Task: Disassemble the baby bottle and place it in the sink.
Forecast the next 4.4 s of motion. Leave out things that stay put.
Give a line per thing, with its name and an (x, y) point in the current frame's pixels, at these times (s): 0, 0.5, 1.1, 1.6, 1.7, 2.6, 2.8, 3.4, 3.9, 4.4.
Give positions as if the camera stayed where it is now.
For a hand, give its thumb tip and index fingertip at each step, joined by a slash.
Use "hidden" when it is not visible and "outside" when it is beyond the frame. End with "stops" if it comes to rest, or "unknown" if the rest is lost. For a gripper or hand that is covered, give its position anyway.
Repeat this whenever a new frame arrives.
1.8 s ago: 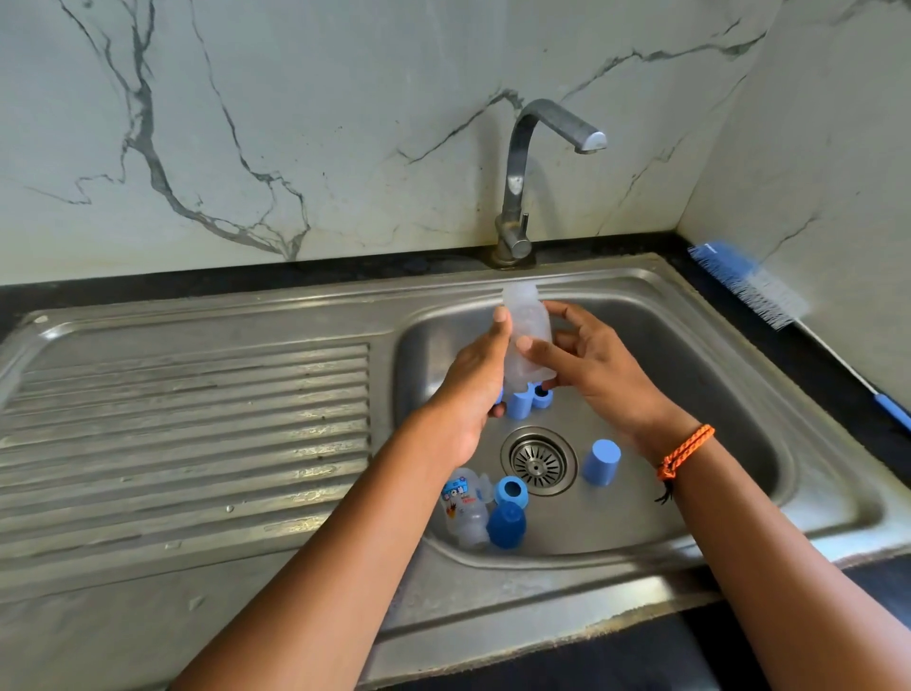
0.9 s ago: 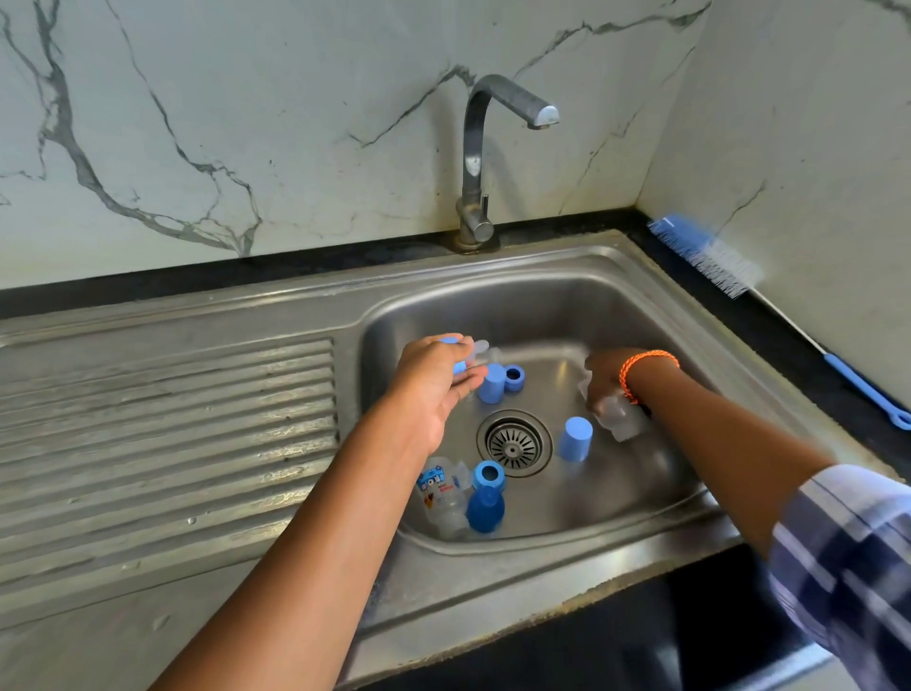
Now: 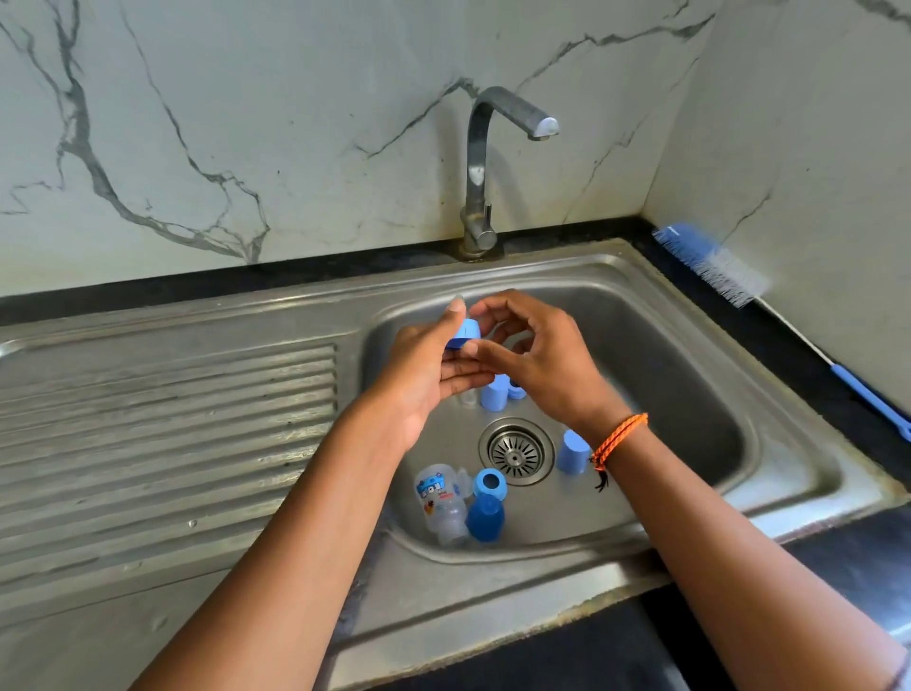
blue screw ring: (464, 333) (464, 334) (485, 346) (498, 320) (511, 317) (615, 395) (615, 410) stops
left hand: (462, 301)/(481, 329) (462, 303)/(487, 327) (480, 309)/(497, 356) (469, 309)/(488, 344) (478, 320)/(496, 357) (549, 404)/(555, 401) (556, 419)/(557, 416) (546, 414)/(556, 417) (533, 394)/(548, 398) (452, 456)/(456, 444)
right hand: (468, 349)/(474, 316) (469, 342)/(460, 325) (476, 364)/(473, 362) (493, 341)/(515, 342) (501, 336)/(525, 335) (624, 404)/(614, 376) (627, 400)/(617, 381) (625, 377)/(612, 369) (594, 369)/(582, 355) (493, 399)/(494, 398)

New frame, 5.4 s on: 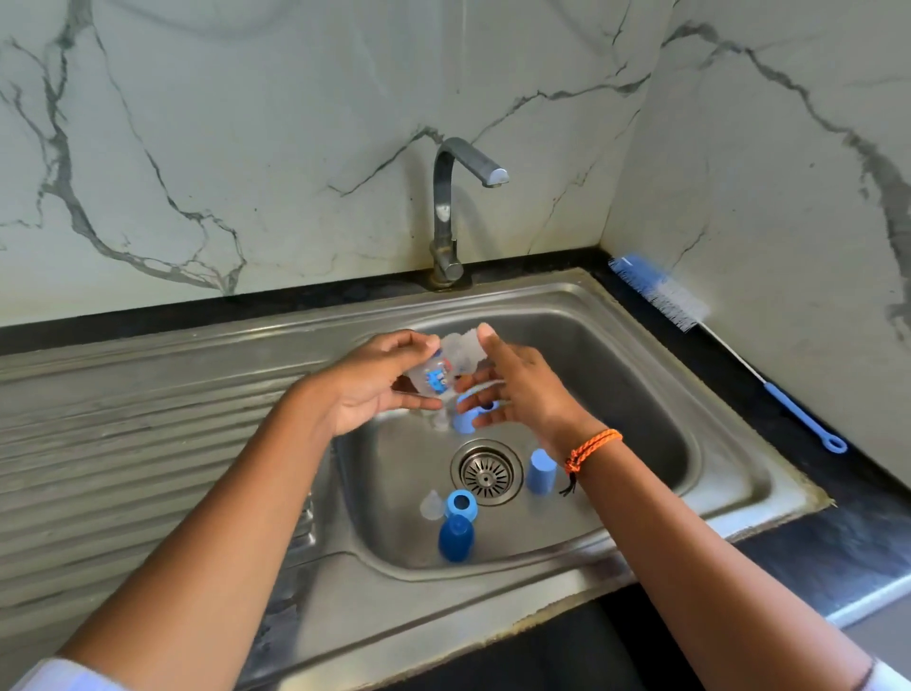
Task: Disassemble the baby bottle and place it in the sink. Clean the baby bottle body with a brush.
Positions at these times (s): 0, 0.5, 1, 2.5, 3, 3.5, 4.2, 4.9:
clear bottle body with cartoon print: (447, 365) (465, 350) (445, 346) (436, 272) (437, 272) (441, 251) (438, 253) (460, 313)
blue and white bottle brush: (702, 323) (702, 323) (691, 317) (620, 326) (620, 327) (619, 327) (620, 328) (605, 323)
left hand: (437, 348)/(441, 352) (475, 350)/(476, 331) (464, 318)/(456, 323) (457, 250)/(446, 251) (457, 251)/(446, 250) (461, 254)/(452, 249) (459, 252)/(448, 248) (458, 291)/(449, 307)
right hand: (477, 332)/(464, 372) (614, 300)/(605, 309) (690, 329)/(696, 315) (615, 328)/(620, 305) (610, 329)/(617, 304) (613, 329)/(618, 304) (615, 328)/(620, 302) (605, 327)/(596, 283)

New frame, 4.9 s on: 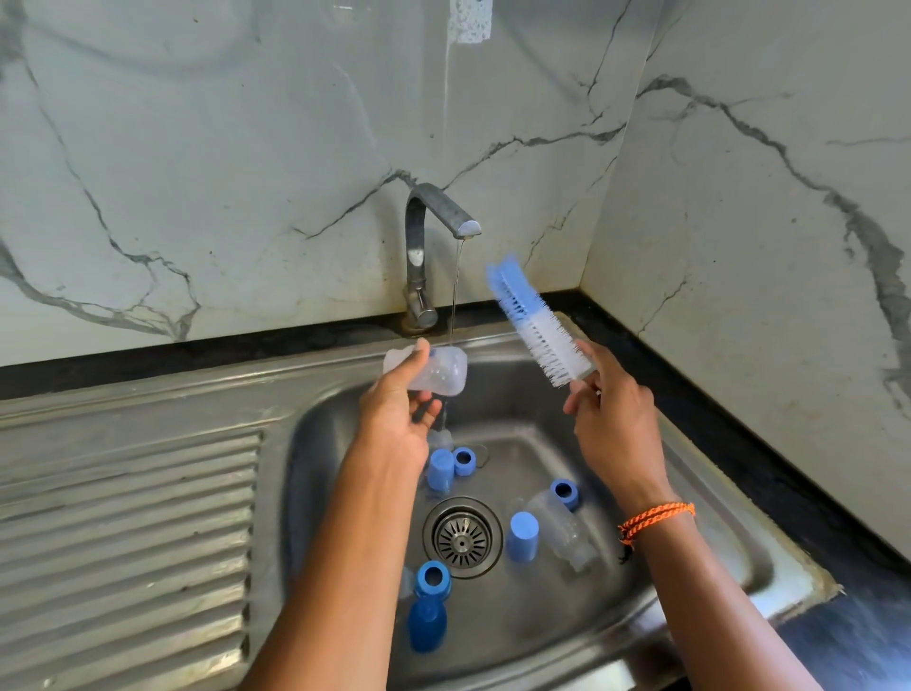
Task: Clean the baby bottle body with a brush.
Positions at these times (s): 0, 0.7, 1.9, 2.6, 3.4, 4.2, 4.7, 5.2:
clear bottle body with cartoon print: (430, 370) (436, 348) (458, 349) (436, 355) (444, 345) (450, 361) (444, 348) (432, 351)
blue and white bottle brush: (587, 382) (573, 404) (575, 396) (565, 414) (568, 399) (572, 405) (564, 410) (592, 449)
left hand: (428, 345)/(419, 360) (413, 346)/(423, 353) (433, 343)/(438, 354) (416, 345)/(424, 357) (424, 336)/(430, 346) (437, 342)/(410, 325) (429, 338)/(441, 342) (411, 343)/(434, 348)
right hand: (587, 386)/(577, 338) (552, 378)/(547, 338) (606, 418)/(589, 427) (589, 422)/(607, 455) (594, 416)/(586, 430) (596, 421)/(594, 438) (588, 430)/(584, 445) (619, 471)/(614, 480)

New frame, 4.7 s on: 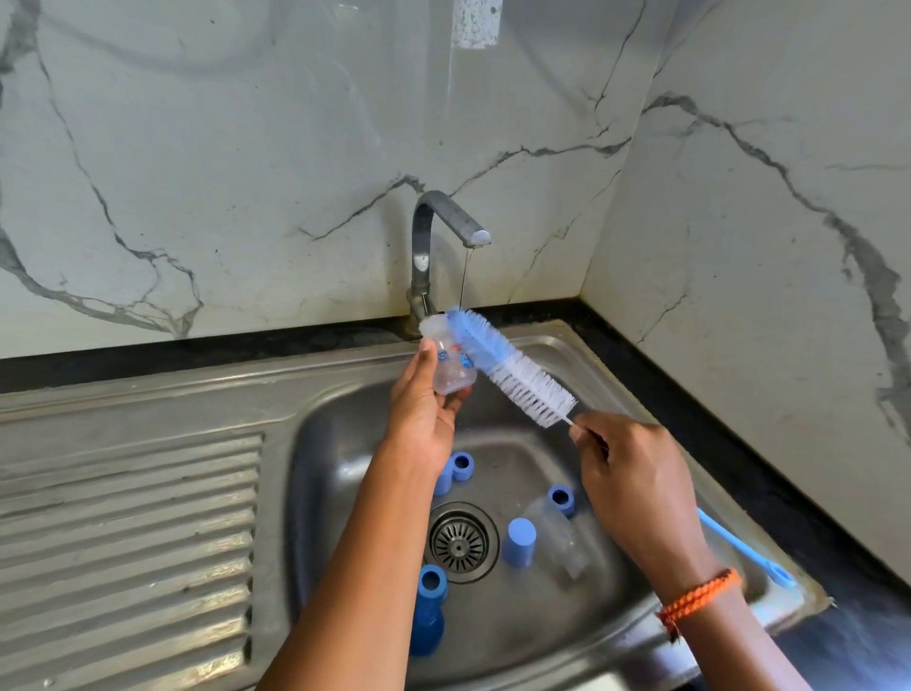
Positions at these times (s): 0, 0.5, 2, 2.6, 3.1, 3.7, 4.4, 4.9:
clear bottle body with cartoon print: (448, 353) (436, 356) (448, 351) (453, 356) (452, 357) (445, 356) (428, 366) (409, 362)
blue and white bottle brush: (568, 419) (594, 458) (568, 417) (570, 418) (572, 430) (578, 425) (546, 423) (538, 434)
left hand: (434, 343)/(445, 347) (416, 348)/(438, 353) (437, 336)/(457, 343) (429, 343)/(456, 350) (440, 332)/(458, 347) (426, 337)/(441, 346) (434, 348)/(428, 346) (418, 347)/(410, 349)
right hand: (590, 439)/(587, 454) (620, 481)/(615, 490) (587, 441)/(586, 452) (591, 441)/(588, 450) (588, 446)/(587, 457) (596, 441)/(597, 454) (569, 443)/(571, 468) (560, 450)/(554, 471)

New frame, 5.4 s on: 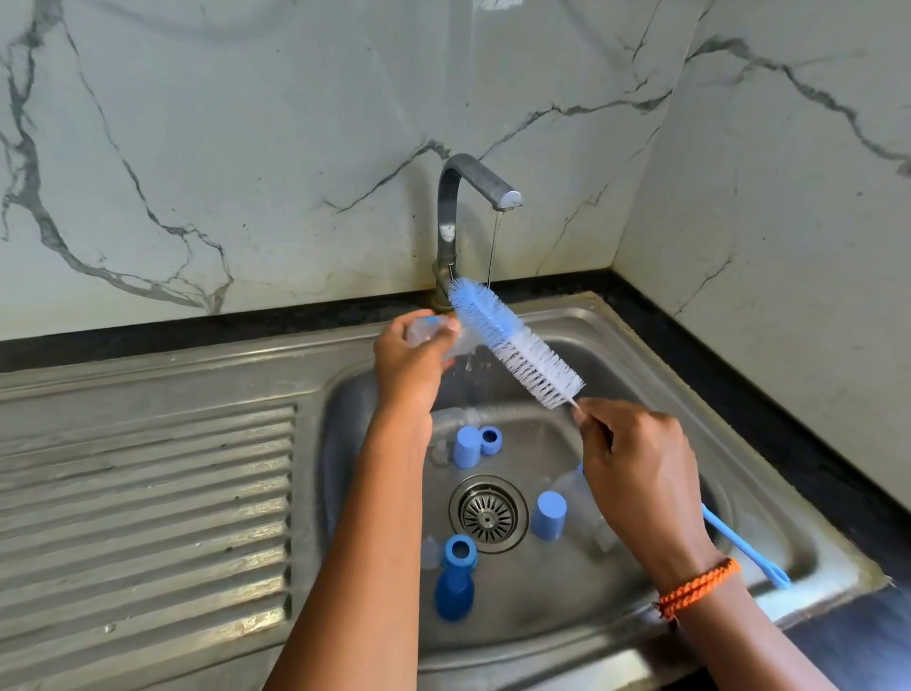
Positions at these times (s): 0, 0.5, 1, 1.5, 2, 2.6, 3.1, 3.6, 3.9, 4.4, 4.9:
clear bottle body with cartoon print: (438, 335) (461, 336) (479, 334) (460, 339) (455, 347) (473, 351) (404, 325) (417, 327) (429, 331) (457, 341) (450, 339)
blue and white bottle brush: (574, 402) (575, 388) (572, 405) (570, 408) (575, 419) (577, 407) (607, 409) (610, 412) (611, 414) (590, 416) (586, 414)
left hand: (458, 325)/(441, 316) (484, 337)/(463, 317) (478, 327)/(469, 319) (462, 327)/(451, 332) (455, 377)/(466, 335) (482, 379)/(481, 334) (392, 320)/(392, 314) (403, 316)/(403, 314) (420, 315)/(412, 311) (451, 323)/(447, 318) (446, 323)/(441, 323)
right hand: (597, 420)/(594, 442) (595, 406)/(594, 431) (589, 416)/(587, 433) (589, 418)/(588, 436) (597, 431)/(607, 461) (606, 431)/(612, 456) (623, 421)/(610, 413) (629, 430)/(614, 413) (628, 431)/(612, 420) (612, 430)/(593, 419) (605, 424)/(587, 414)

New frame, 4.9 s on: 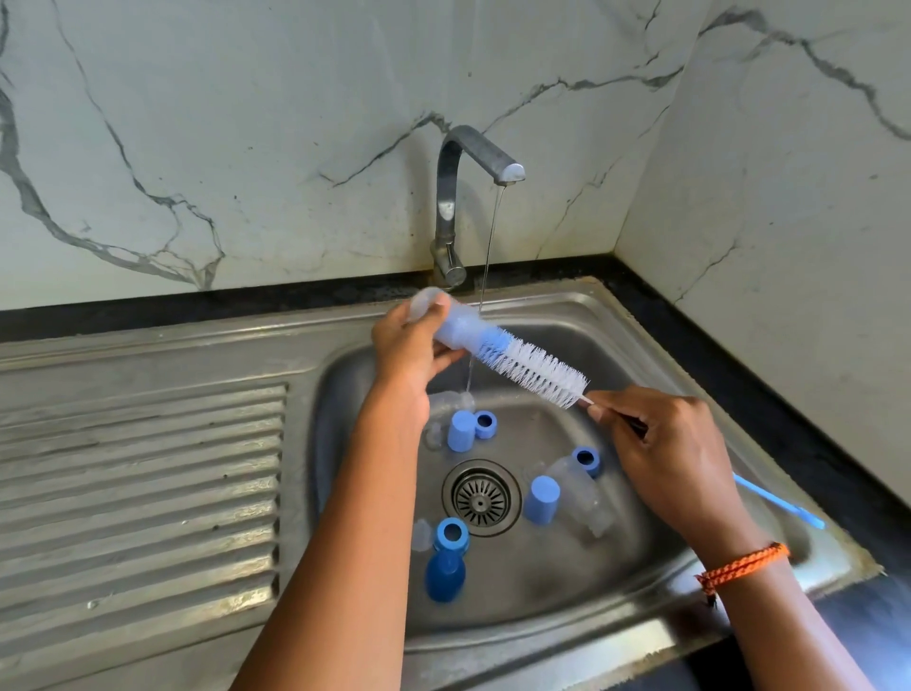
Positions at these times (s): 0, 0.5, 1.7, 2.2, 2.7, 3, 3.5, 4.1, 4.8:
clear bottle body with cartoon print: (447, 319) (425, 318) (427, 319) (429, 309) (428, 315) (432, 326) (444, 303) (444, 300) (451, 312)
blue and white bottle brush: (584, 398) (582, 400) (563, 386) (565, 394) (568, 390) (576, 389) (567, 392) (579, 384) (585, 378)
left hand: (442, 303)/(438, 303) (420, 302)/(417, 302) (433, 288)/(417, 307) (414, 278)/(432, 290) (404, 279)/(426, 296) (419, 277)/(435, 300) (414, 282)/(432, 294) (414, 282)/(425, 289) (433, 279)/(428, 302)
right hand: (602, 408)/(585, 398) (596, 404)/(586, 401) (581, 396)/(577, 398) (590, 408)/(572, 419) (581, 401)/(570, 388) (595, 404)/(584, 389) (579, 398)/(575, 417) (591, 389)/(581, 401) (606, 392)/(591, 375)

